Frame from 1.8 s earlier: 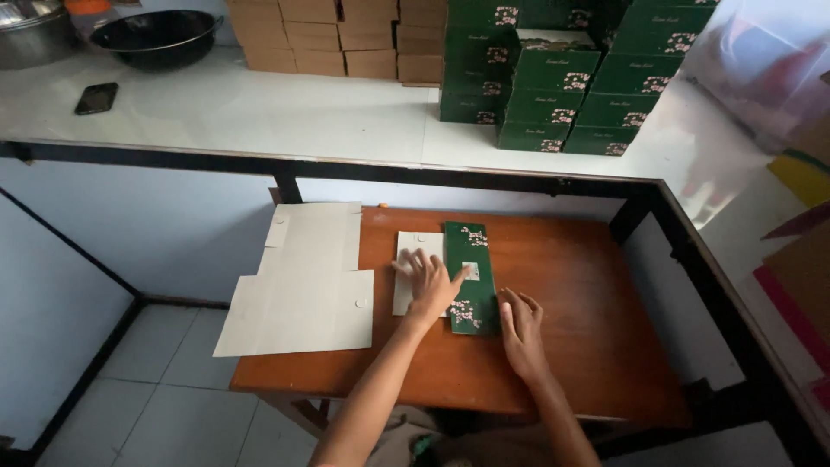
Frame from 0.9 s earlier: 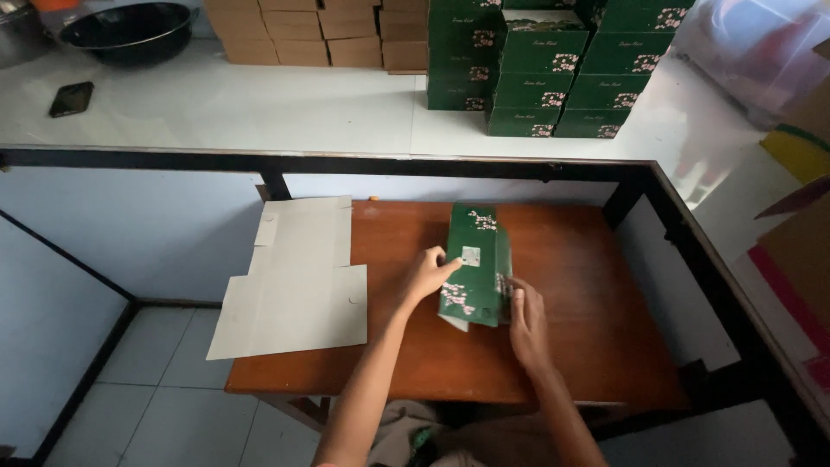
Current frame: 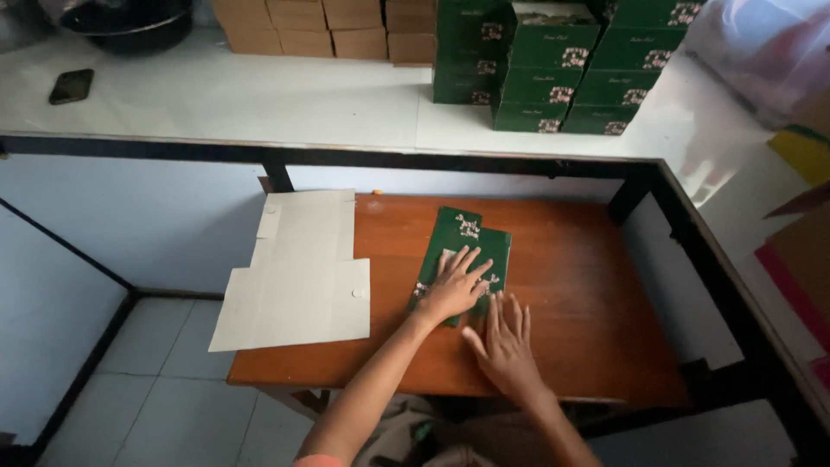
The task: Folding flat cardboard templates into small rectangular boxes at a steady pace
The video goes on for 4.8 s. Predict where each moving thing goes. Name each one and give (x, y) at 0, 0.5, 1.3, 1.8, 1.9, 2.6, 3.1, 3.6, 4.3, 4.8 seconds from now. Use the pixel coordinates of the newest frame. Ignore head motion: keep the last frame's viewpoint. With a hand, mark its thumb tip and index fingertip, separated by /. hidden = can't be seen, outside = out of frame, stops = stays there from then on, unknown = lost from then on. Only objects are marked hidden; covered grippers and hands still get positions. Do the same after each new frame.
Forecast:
green and white cardboard box template: (463, 266) (463, 266) (463, 261) (476, 239) (475, 243) (463, 260) (467, 261) stops
left hand: (487, 282)/(491, 260) (483, 284)/(491, 266) (482, 263)/(481, 238) (412, 209)/(432, 221) (431, 219)/(428, 217) (471, 245)/(468, 236) (521, 275)/(517, 254) (528, 265)/(523, 249) (532, 295)/(516, 249) (517, 282)/(521, 251)
right hand: (466, 332)/(492, 293) (480, 268)/(512, 248) (486, 264)/(505, 235) (524, 229)/(523, 229) (517, 238)/(514, 236) (490, 254)/(497, 241) (534, 248)/(530, 241) (530, 240)/(532, 237) (547, 245)/(540, 235) (537, 266)/(530, 245)

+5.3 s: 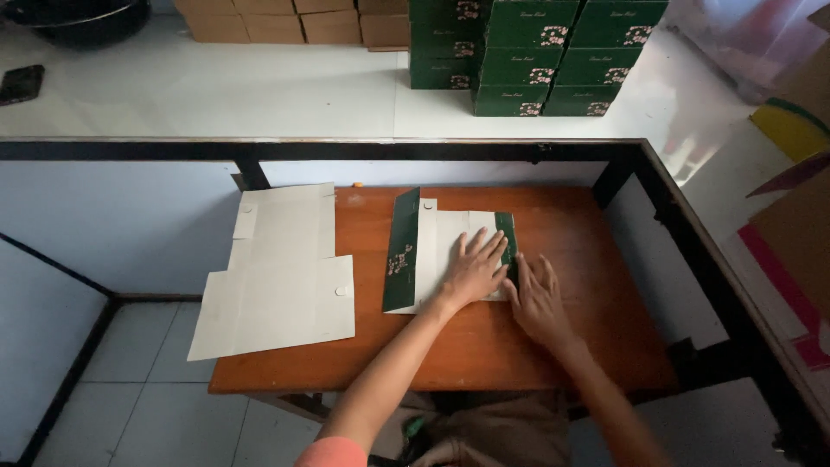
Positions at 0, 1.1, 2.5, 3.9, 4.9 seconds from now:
green and white cardboard box template: (453, 256) (450, 256) (471, 297) stops
left hand: (505, 267)/(506, 240) (528, 262)/(502, 237) (470, 251)/(458, 220) (479, 253)/(467, 217) (457, 231)/(455, 210)
right hand: (505, 283)/(521, 252) (534, 303)/(540, 273) (509, 259)/(504, 240) (472, 233)/(477, 205) (485, 214)/(486, 224)

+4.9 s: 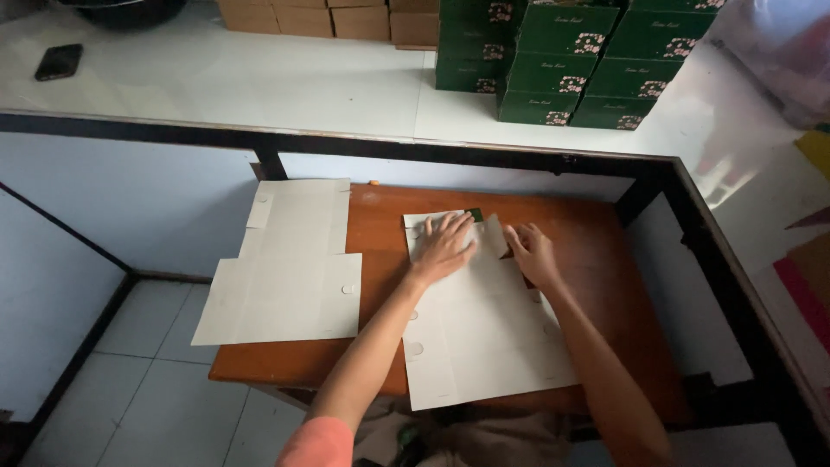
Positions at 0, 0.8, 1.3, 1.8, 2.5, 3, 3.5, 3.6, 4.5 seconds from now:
green and white cardboard box template: (482, 311) (480, 311) (473, 312) (473, 305) (469, 303) (470, 303) (470, 301) stops
left hand: (475, 241)/(474, 219) (476, 246)/(473, 232) (484, 251)/(474, 232) (476, 243)/(469, 220) (480, 253)/(468, 219) (482, 253)/(468, 220) (476, 249)/(472, 218) (474, 247)/(470, 219) (486, 262)/(466, 217)
right hand: (505, 226)/(505, 236) (472, 246)/(482, 221) (480, 289)/(498, 246) (513, 268)/(518, 261) (481, 284)/(484, 259) (481, 296)/(490, 259) (487, 311)/(499, 269) (489, 304)/(499, 267) (486, 319)/(490, 304)

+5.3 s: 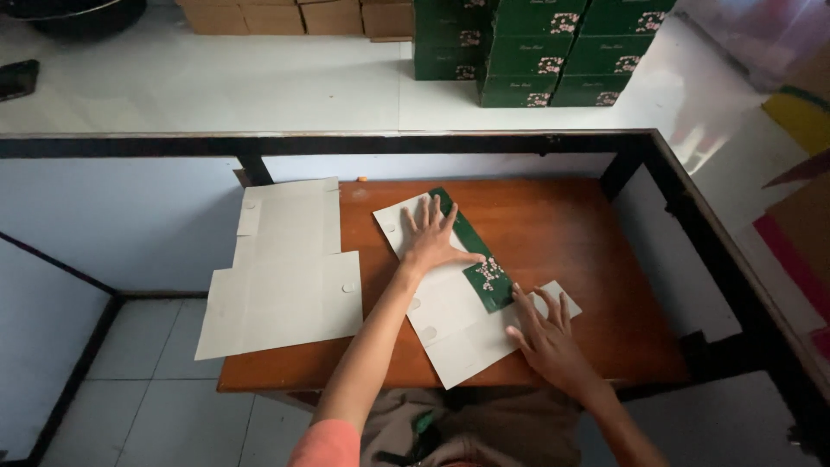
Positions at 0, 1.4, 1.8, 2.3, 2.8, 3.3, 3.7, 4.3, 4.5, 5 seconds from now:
green and white cardboard box template: (462, 288) (459, 286) (459, 285) (485, 296) (511, 318) (471, 303) (481, 307) (467, 295) stops
left hand: (484, 261)/(454, 202) (486, 263)/(455, 202) (488, 262)/(457, 201) (495, 251)/(447, 210) (455, 282)/(443, 305) (477, 221)/(472, 204) (484, 244)/(488, 210) (460, 229)/(450, 196) (473, 235)/(472, 206) (481, 228)/(478, 200)
right hand: (510, 330)/(515, 287) (525, 333)/(526, 298) (541, 364)/(545, 323) (533, 359)/(541, 322) (582, 287)/(565, 259) (494, 246)/(489, 223) (512, 236)/(523, 211) (510, 227)/(530, 220) (519, 222)/(536, 216) (482, 246)/(490, 219)

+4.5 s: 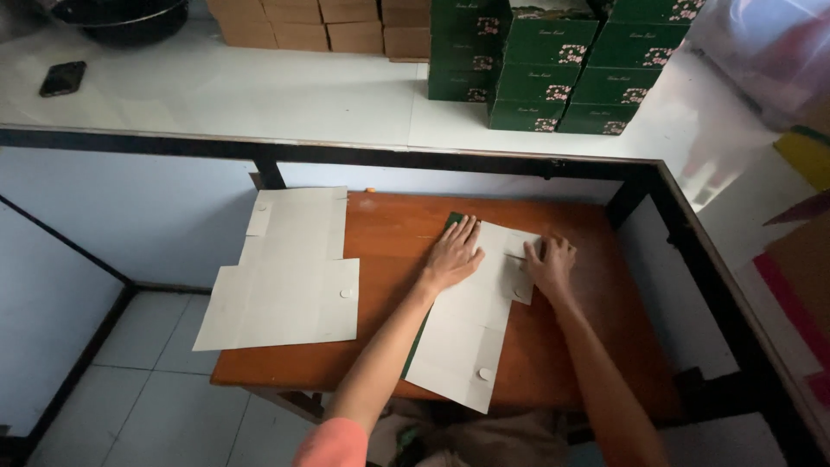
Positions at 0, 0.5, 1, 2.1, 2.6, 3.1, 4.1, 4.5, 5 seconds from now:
green and white cardboard box template: (469, 311) (472, 313) (472, 315) (471, 313) (464, 314) (466, 313) (448, 296) stops
left hand: (479, 251)/(479, 222) (487, 244)/(486, 217) (484, 251)/(488, 227) (483, 249)/(489, 232) (484, 233)/(488, 232) (487, 250)/(489, 232) (467, 239)/(458, 218) (462, 237)/(461, 220) (481, 251)/(461, 222)
right hand: (525, 242)/(543, 237) (486, 262)/(496, 236) (483, 251)/(512, 230) (527, 266)/(534, 258) (497, 265)/(492, 269) (466, 300)/(496, 268) (482, 306)/(508, 288) (465, 305)/(470, 293) (444, 309)/(474, 278)

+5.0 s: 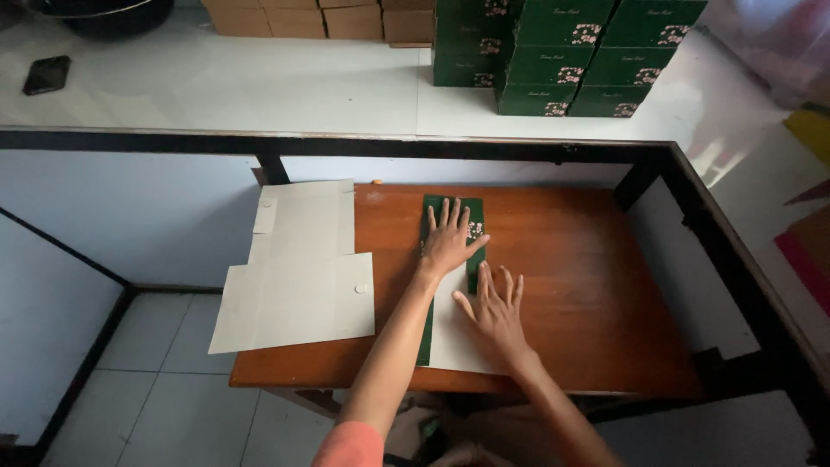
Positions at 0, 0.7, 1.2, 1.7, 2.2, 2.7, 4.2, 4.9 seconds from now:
green and white cardboard box template: (454, 284) (453, 283) (452, 278) (453, 278) (456, 278) (456, 279) (453, 282) (471, 266)
left hand: (489, 239)/(467, 210) (490, 273)/(467, 205) (491, 267)/(461, 202) (490, 269)/(462, 203) (490, 266)/(462, 203) (490, 265)/(461, 202) (459, 243)/(440, 218) (420, 249)/(424, 224)
right hand: (454, 298)/(483, 266) (473, 321)/(491, 283) (479, 334)/(481, 312) (459, 329)/(487, 293) (459, 380)/(491, 330) (518, 366)/(527, 346) (480, 265)/(492, 223) (505, 267)/(512, 237)

